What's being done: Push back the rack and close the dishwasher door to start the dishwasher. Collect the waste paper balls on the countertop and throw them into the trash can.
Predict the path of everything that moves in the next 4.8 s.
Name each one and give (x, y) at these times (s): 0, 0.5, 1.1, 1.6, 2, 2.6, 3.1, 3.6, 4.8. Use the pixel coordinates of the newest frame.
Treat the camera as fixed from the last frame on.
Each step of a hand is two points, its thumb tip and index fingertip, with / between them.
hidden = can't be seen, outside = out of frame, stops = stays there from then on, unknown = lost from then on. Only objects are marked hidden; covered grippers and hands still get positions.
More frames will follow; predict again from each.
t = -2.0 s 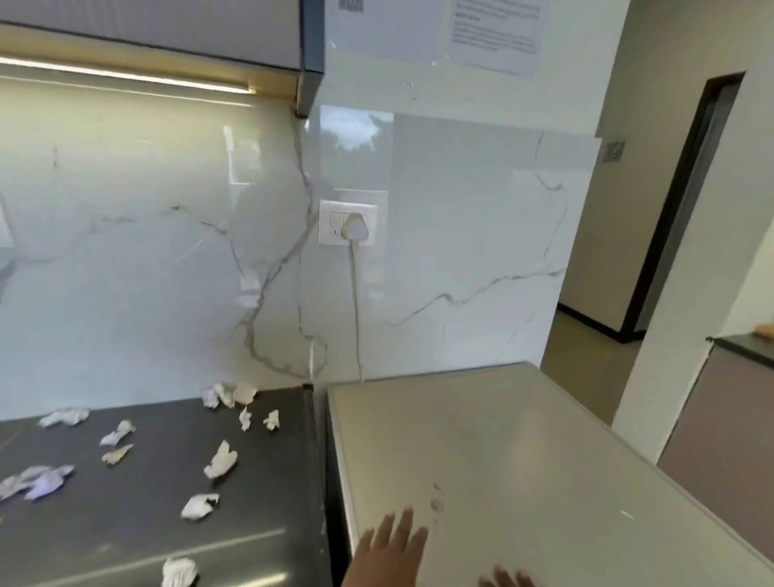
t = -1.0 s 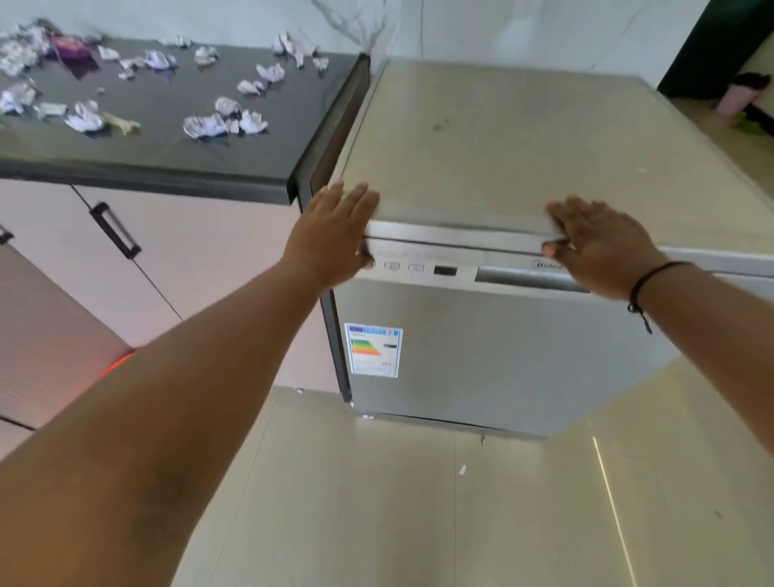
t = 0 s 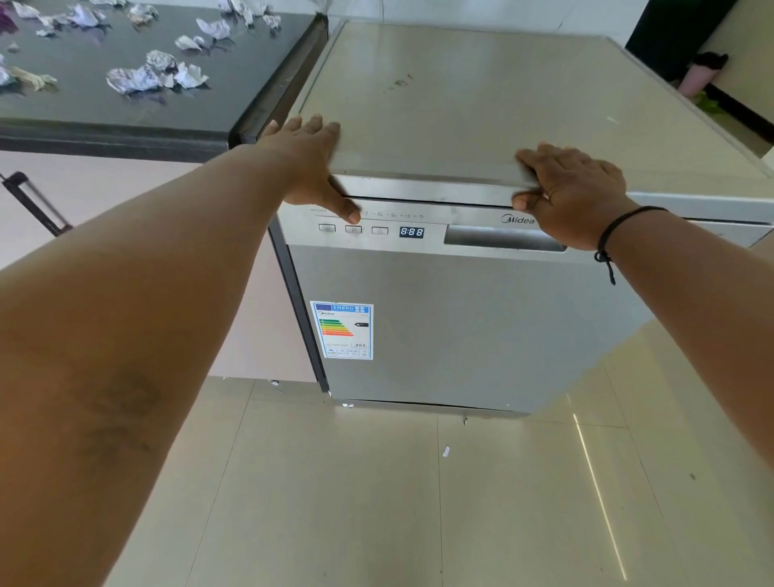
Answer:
crumpled white and lilac paper: (157, 79) (157, 79) (157, 79) (157, 79) (157, 79) (157, 79) (157, 79) (156, 80) (217, 43)
crumpled white and beige paper: (22, 77) (22, 77) (22, 77) (22, 77) (22, 77) (22, 77) (22, 77) (59, 86) hidden
crumpled lilac paper: (82, 17) (82, 17) (82, 17) (82, 17) (82, 17) (82, 17) (82, 17) (82, 17) outside
left hand: (360, 221)/(338, 120) (360, 221)/(337, 121) (360, 223)/(339, 123) (360, 222)/(335, 120) (361, 215)/(326, 122) (345, 175)/(332, 129) (39, 31)/outside (63, 58)/(71, 68) (150, 18)/outside
right hand: (514, 192)/(519, 150) (514, 193)/(521, 148) (515, 193)/(520, 148) (513, 198)/(519, 154) (516, 197)/(520, 154) (394, 163)/(479, 142) (69, 71)/(136, 9) (120, 55)/(137, 65) (178, 3)/(196, 33)

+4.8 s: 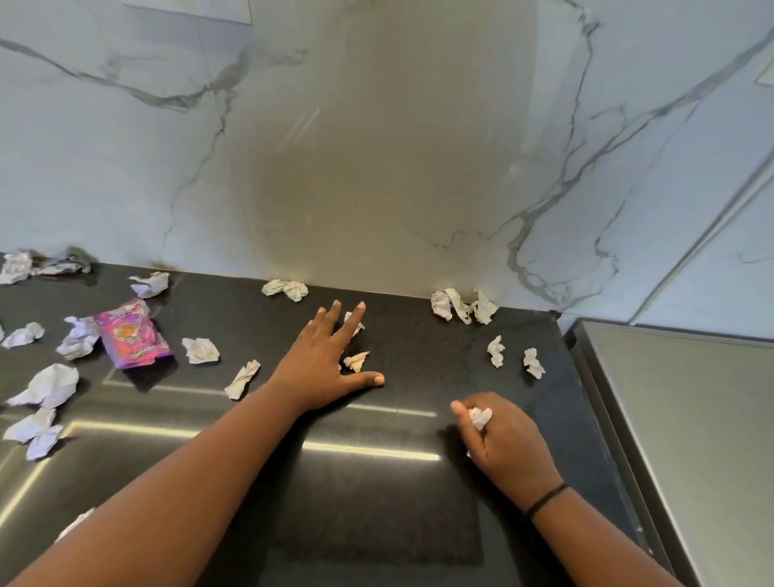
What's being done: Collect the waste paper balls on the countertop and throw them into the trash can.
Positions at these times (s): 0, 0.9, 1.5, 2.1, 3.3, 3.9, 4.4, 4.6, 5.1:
crumpled white and lilac paper: (479, 419) (485, 427) (471, 565) outside outside hidden hidden hidden hidden
crumpled white and beige paper: hidden (362, 346) hidden hidden outside hidden hidden hidden hidden
small white paper scraps: (532, 363) (486, 426) hidden hidden hidden hidden hidden hidden hidden
crumpled lilac paper: (352, 322) (362, 346) hidden hidden hidden hidden hidden hidden hidden
bunch of white paper scraps: outside outside outside outside outside outside outside outside (172, 544)
left hand: (383, 377)/(363, 302) (372, 333)/(357, 348) (365, 478)/(344, 486) outside outside outside outside outside (200, 584)/(98, 463)
right hand: (458, 402)/(460, 419) (462, 431)/(467, 421) (461, 572)/(484, 584) outside outside outside outside outside (418, 387)/(482, 341)

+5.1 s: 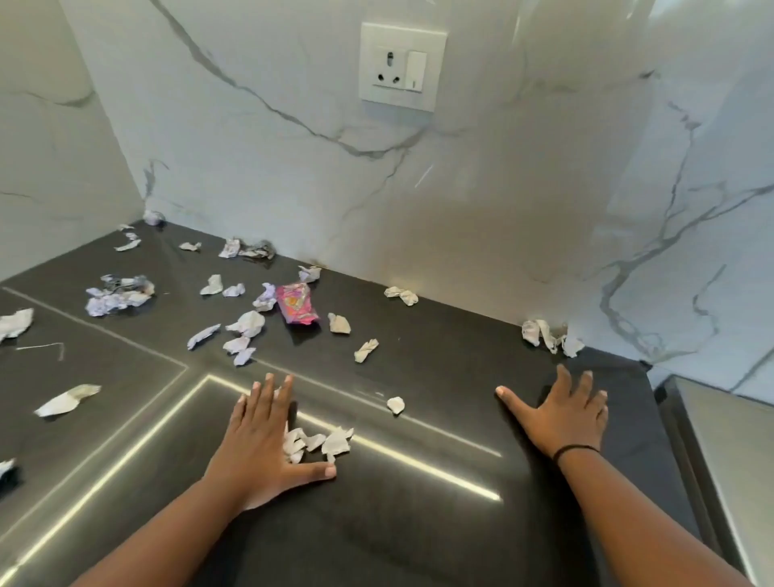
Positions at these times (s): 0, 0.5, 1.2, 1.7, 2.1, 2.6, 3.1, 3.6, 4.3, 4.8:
crumpled white paper cluster: (551, 338) (496, 327) (352, 308) (420, 358) (388, 420) (319, 552) outside outside hidden hidden
bunch of white paper scraps: (308, 444) (372, 400) (412, 379) (416, 397) (416, 399) (385, 436) outside outside hidden hidden
twisted white paper: (402, 295) (402, 295) (352, 306) hidden hidden hidden hidden hidden hidden hidden
small white paper ball: (339, 323) (339, 323) (337, 325) (420, 358) hidden hidden hidden hidden hidden hidden
left hand: (334, 464)/(283, 370) (384, 411)/(379, 350) (405, 387)/(408, 381) (418, 385)/(406, 385) (432, 396)/(415, 383) (396, 423)/(380, 434) outside outside outside outside
right hand: (503, 385)/(565, 365) (495, 331)/(492, 327) (329, 320)/(339, 309) (419, 345)/(413, 358) (429, 388)/(423, 386) (426, 390)/(442, 414) outside outside outside outside

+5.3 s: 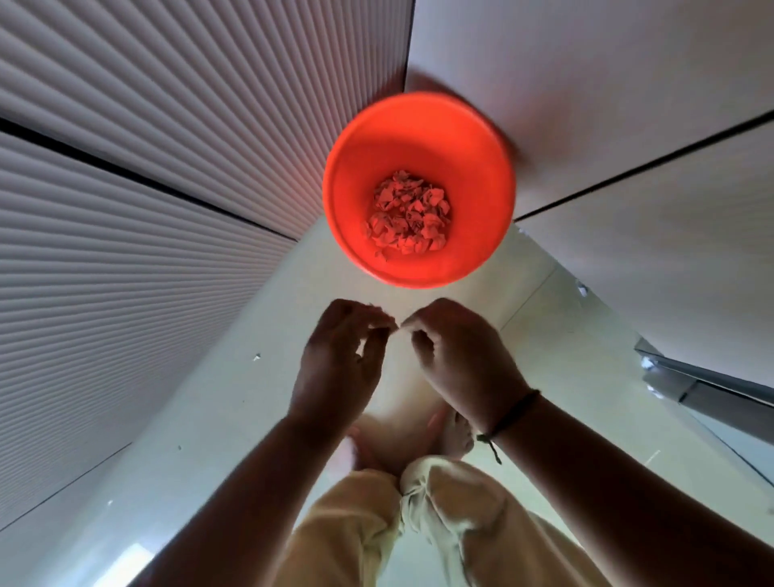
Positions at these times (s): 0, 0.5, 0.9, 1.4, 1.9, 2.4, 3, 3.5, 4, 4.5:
left hand: (380, 327)/(389, 323) (400, 289)/(367, 240) unknown
right hand: (418, 333)/(404, 331) (463, 291)/(462, 233) unknown

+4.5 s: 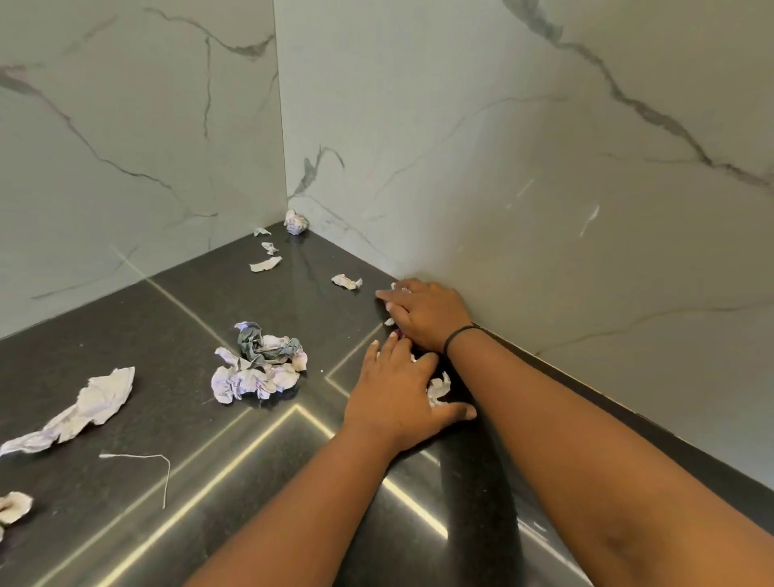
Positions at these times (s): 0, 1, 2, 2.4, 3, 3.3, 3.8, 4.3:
bunch of white and lilac papers: (437, 387) (422, 392) outside outside outside hidden hidden hidden
crumpled white and grey paper: (395, 290) (505, 464) hidden hidden hidden hidden hidden hidden
left hand: (471, 402)/(435, 370) (439, 383)/(410, 400) outside unknown
right hand: (390, 306)/(378, 293) (481, 500)/(492, 481) outside unknown

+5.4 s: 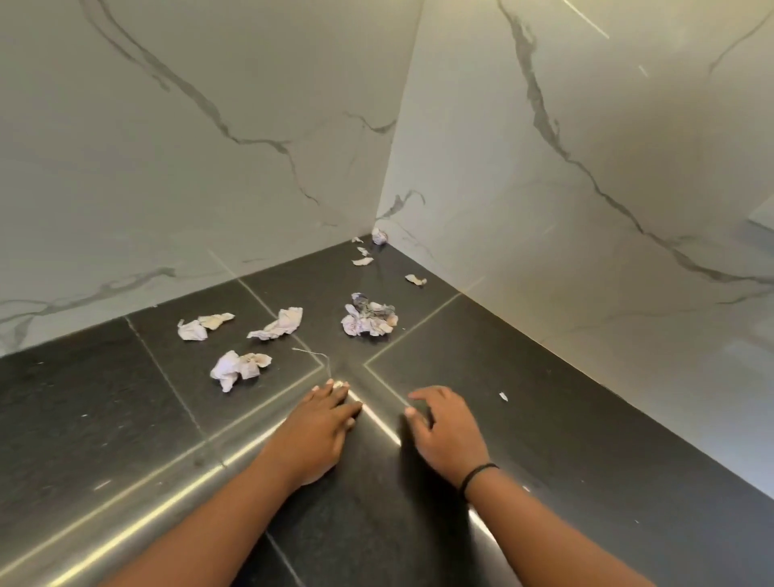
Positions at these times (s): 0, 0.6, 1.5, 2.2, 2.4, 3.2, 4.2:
round white paper ball: (380, 237) (380, 237) (383, 238) (364, 262) (375, 282) hidden hidden
large grey and white paper clump: (369, 317) (369, 317) (369, 317) (369, 317) (369, 317) (396, 367) (225, 485)
left hand: (353, 417)/(363, 399) (368, 376)/(345, 385) (374, 312)/(348, 292) (381, 332)/(349, 290) (383, 333)/(347, 290) (422, 375)/(390, 359) (259, 469)/(259, 508)
right hand: (408, 412)/(410, 389) (492, 369)/(480, 367) (384, 240)/(376, 244) (348, 260)/(358, 264) (361, 275)/(375, 282) (409, 355)/(424, 372) (432, 470)/(445, 493)

